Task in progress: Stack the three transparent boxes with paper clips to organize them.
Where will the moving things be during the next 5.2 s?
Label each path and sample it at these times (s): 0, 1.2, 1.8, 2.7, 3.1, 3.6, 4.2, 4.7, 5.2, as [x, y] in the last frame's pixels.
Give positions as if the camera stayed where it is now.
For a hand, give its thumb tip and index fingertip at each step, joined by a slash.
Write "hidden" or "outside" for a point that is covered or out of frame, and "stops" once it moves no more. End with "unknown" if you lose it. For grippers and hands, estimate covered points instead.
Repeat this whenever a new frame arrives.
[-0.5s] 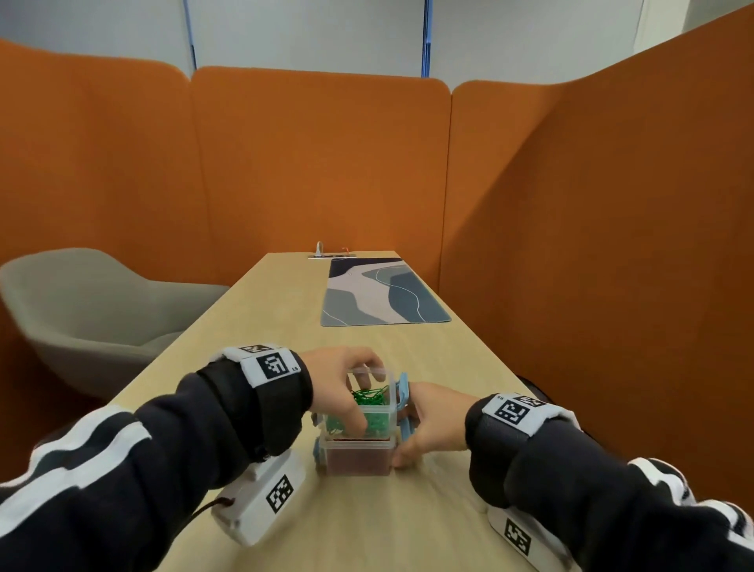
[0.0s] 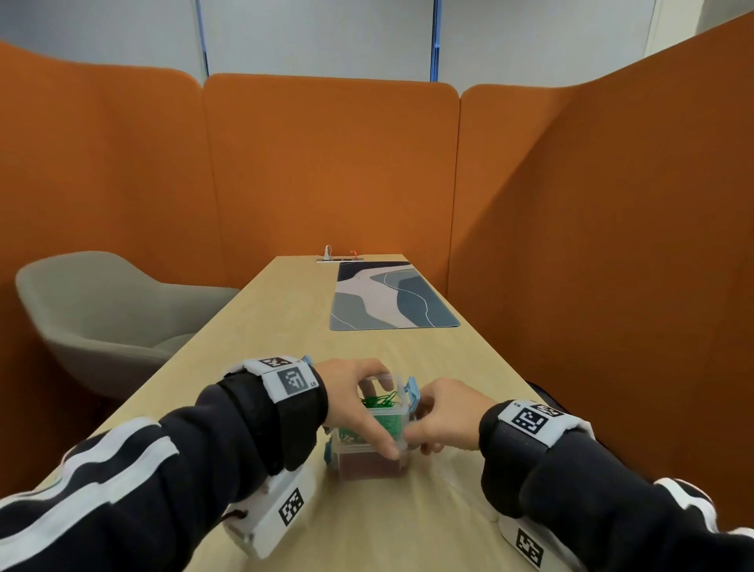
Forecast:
clear box of green paper clips: [372, 422] [358, 430] [358, 423] stops
clear box of gold paper clips: hidden hidden hidden [322, 344] [363, 376] stops
left hand: [399, 452]/[398, 389] [366, 394]/[320, 409] [364, 398]/[321, 406] [335, 359]/[326, 321] [376, 388]/[381, 339] [376, 395]/[379, 341] [392, 399]/[379, 345] [399, 393]/[382, 340] [397, 387]/[377, 342]
right hand: [394, 437]/[396, 420] [376, 388]/[385, 413] [377, 384]/[392, 408] [400, 379]/[400, 390] [399, 377]/[397, 388] [406, 335]/[392, 363] [400, 360]/[394, 369] [399, 361]/[394, 368] [398, 332]/[388, 358]

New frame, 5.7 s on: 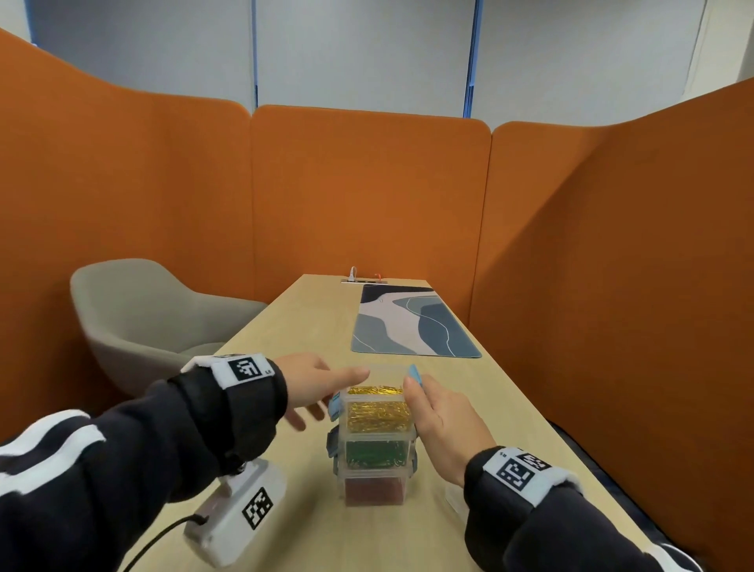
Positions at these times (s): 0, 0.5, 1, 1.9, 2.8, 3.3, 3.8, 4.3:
clear plastic lid: [456, 500] [456, 500] [456, 500] [456, 360] [394, 379] [390, 377] [374, 380] [375, 372]
left hand: [373, 364]/[352, 394] [365, 377]/[332, 406] [364, 362]/[343, 385] [467, 418]/[466, 328] [409, 438]/[410, 355] [397, 359]/[398, 352] [396, 367]/[349, 387] [342, 345]/[331, 350]
right hand: [408, 374]/[389, 391] [408, 378]/[391, 390] [419, 370]/[418, 394] [437, 381]/[469, 326] [417, 367]/[417, 411] [420, 360]/[416, 398] [394, 378]/[400, 404] [391, 370]/[401, 402]

